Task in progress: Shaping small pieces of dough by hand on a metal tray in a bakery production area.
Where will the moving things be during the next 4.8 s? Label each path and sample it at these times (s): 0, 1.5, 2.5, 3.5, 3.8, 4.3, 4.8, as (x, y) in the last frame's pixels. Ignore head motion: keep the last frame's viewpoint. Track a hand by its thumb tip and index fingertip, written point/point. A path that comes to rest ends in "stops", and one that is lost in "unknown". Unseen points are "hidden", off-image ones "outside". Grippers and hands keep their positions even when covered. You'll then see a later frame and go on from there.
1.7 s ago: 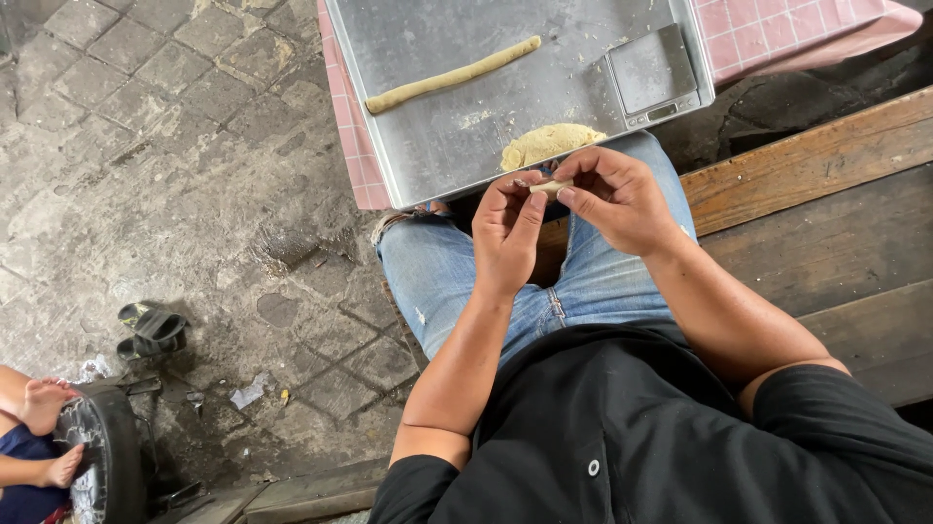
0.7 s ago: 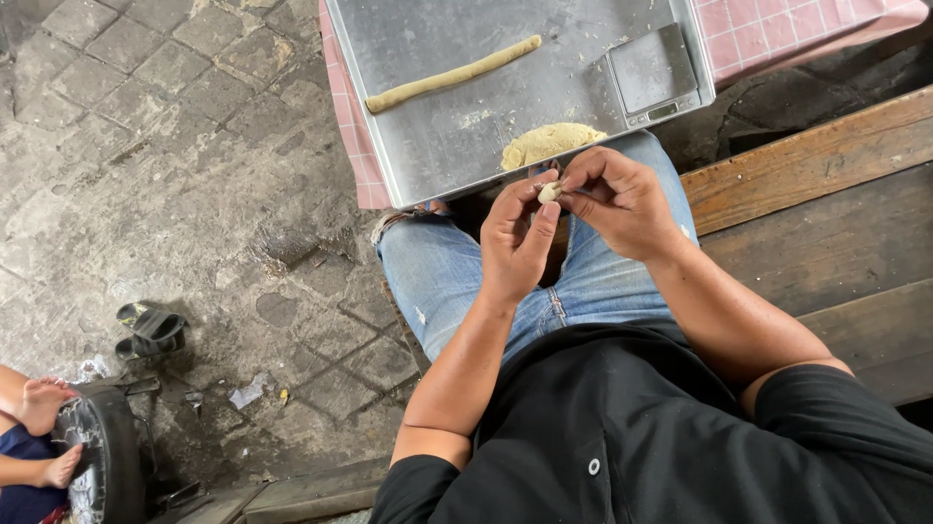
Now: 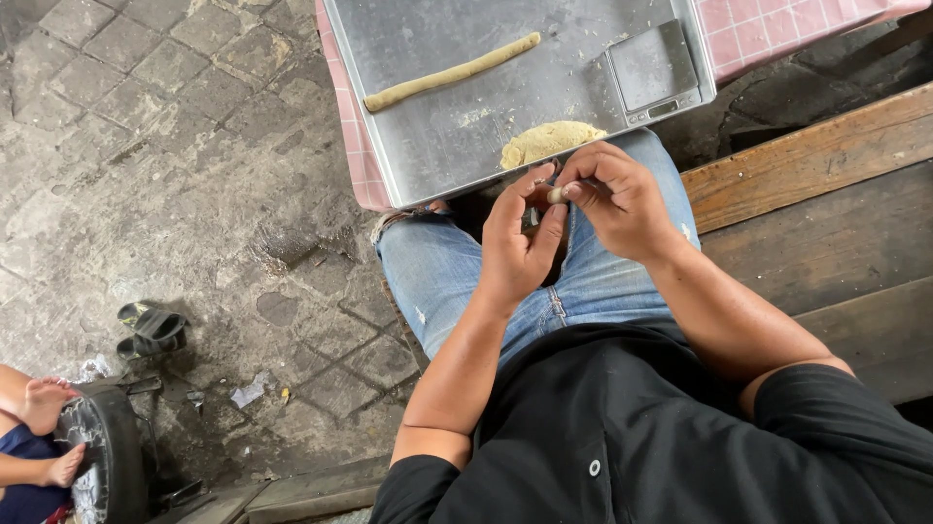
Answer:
left hand: (556, 204)/(542, 165) (551, 200)/(542, 191) (550, 197)/(545, 193) (550, 201)/(543, 195) (550, 204)/(544, 194) (548, 198)/(545, 190) (539, 192)/(540, 182)

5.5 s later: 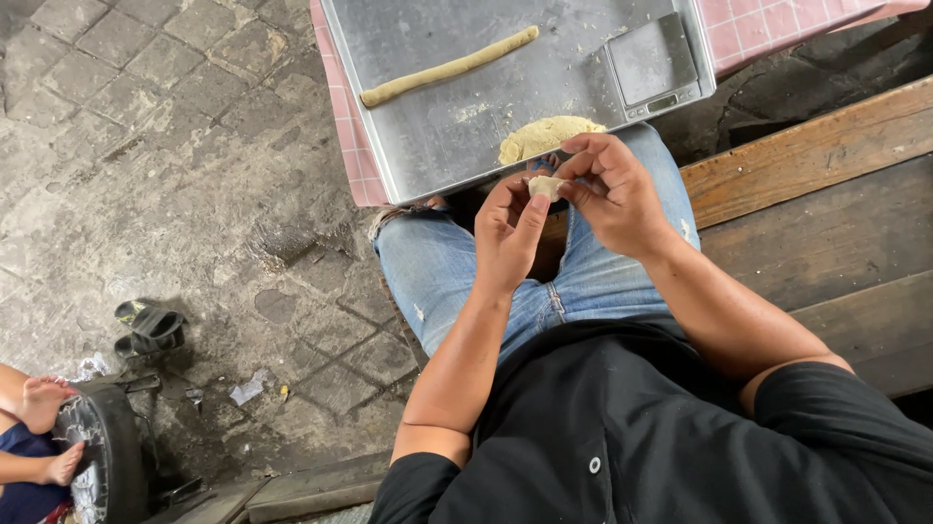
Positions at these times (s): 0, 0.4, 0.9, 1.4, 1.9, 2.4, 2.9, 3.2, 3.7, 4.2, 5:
left hand: (542, 190)/(545, 190) (540, 187)/(540, 190) (542, 189)/(545, 189) (545, 187)/(547, 180) (543, 188)/(521, 143) (553, 191)/(517, 135) (552, 193)/(518, 136) (547, 196)/(530, 150) (534, 191)/(543, 182) (543, 185)/(534, 171) (537, 189)/(530, 178)
right hand: (557, 187)/(563, 143) (552, 190)/(556, 150) (556, 185)/(550, 162) (557, 180)/(553, 165) (552, 177)/(551, 166) (548, 178)/(546, 171) (551, 184)/(549, 175) (549, 193)/(547, 179) (555, 190)/(550, 183) (555, 180)/(560, 164) (552, 186)/(558, 165)

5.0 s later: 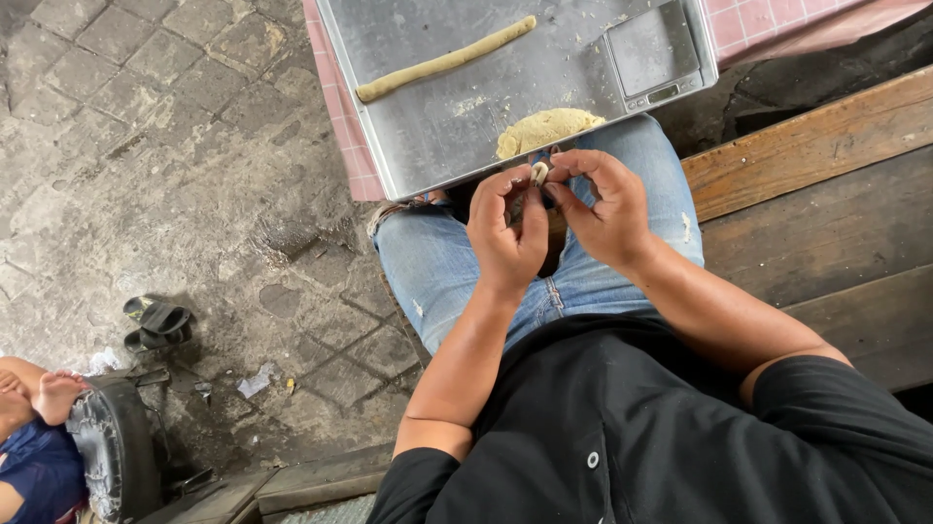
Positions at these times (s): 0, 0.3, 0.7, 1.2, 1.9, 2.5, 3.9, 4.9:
small piece of dough: (539, 172) (536, 170) (550, 187) (554, 197) (544, 195) (552, 203) (539, 178) (548, 184)
left hand: (534, 186)/(526, 176) (530, 182)/(522, 177) (541, 190)/(535, 186) (542, 200)/(539, 198) (530, 192)/(532, 192) (540, 199)/(535, 203) (538, 184)/(539, 182) (550, 197)/(544, 190)
right hand: (549, 183)/(555, 161) (555, 181)/(554, 164) (553, 189)/(547, 177) (557, 191)/(551, 188) (551, 193)/(546, 185) (549, 199)/(546, 198) (547, 178)/(548, 172) (559, 178)/(556, 176)

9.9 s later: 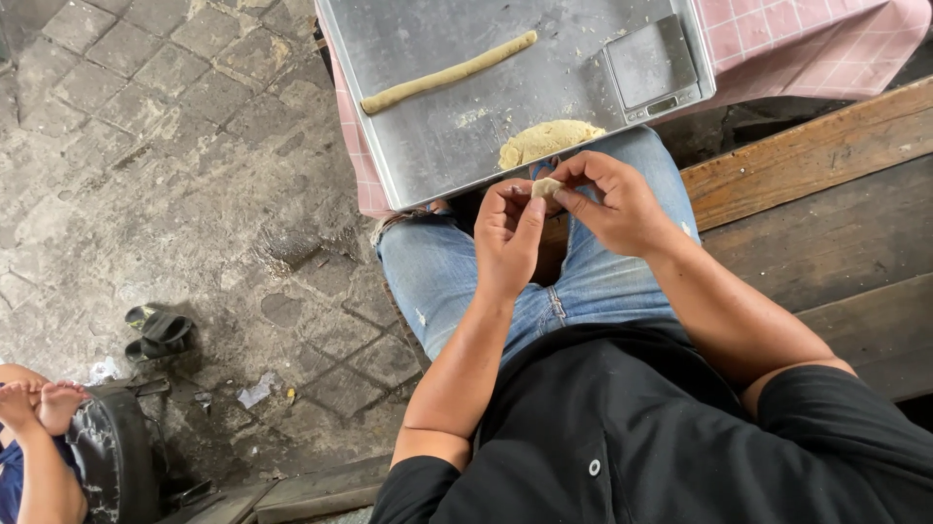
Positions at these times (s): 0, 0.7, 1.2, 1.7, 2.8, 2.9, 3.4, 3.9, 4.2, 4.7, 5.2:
small piece of dough: (545, 188) (551, 209) (545, 187) (545, 190) (547, 203) (548, 207) (548, 210) (549, 205) (550, 204) (544, 211) (546, 200)
left hand: (542, 199)/(540, 189) (545, 216)/(549, 208) (540, 193)/(531, 192) (544, 203)/(536, 191) (534, 209)/(535, 223) (539, 214)/(533, 231) (537, 211)/(534, 233) (535, 211)/(534, 231) (533, 212)/(532, 231) (535, 217)/(529, 231) (541, 206)/(539, 225)
right hand: (552, 196)/(550, 180) (560, 211)/(559, 201) (558, 194)/(561, 188) (553, 197)/(550, 182) (553, 206)/(547, 193) (554, 209)/(549, 198) (553, 210)/(545, 205) (554, 213)/(549, 200) stops

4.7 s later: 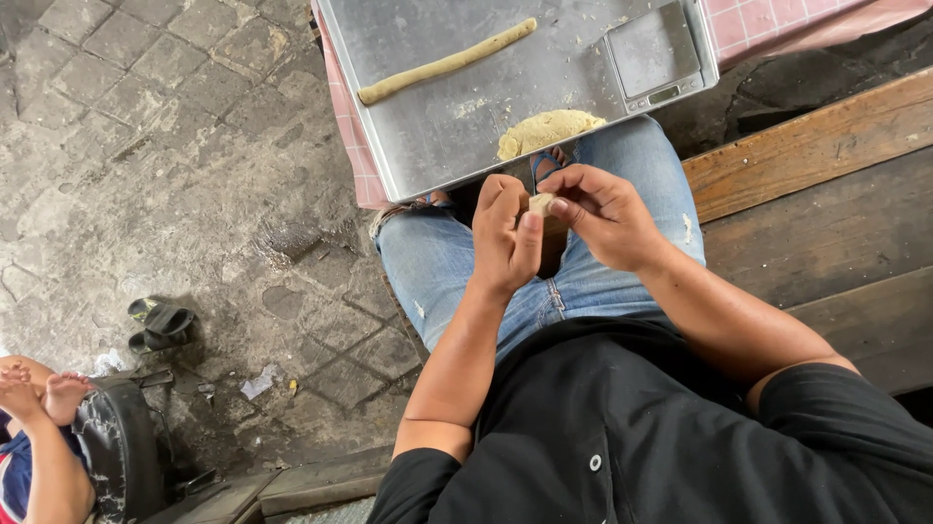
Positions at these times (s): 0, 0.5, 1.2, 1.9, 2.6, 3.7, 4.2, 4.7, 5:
small piece of dough: (541, 204) (543, 192) (553, 208) (551, 192) (550, 189) (542, 197) (549, 197) (551, 191) (558, 189)
left hand: (532, 210)/(526, 224) (538, 198)/(536, 219) (547, 217)/(546, 212) (549, 200)/(540, 197) (549, 202)/(539, 193) (546, 205)/(538, 200) (547, 204)/(537, 194) (547, 201)/(541, 187) (548, 205)/(538, 182)
right hand: (550, 205)/(545, 191) (553, 199)/(544, 186) (554, 200)/(555, 199) (561, 181)/(552, 173) (556, 190)/(552, 175) (553, 193)/(556, 190) (553, 192)/(558, 193) (551, 193)/(553, 184) (560, 193)/(562, 147)

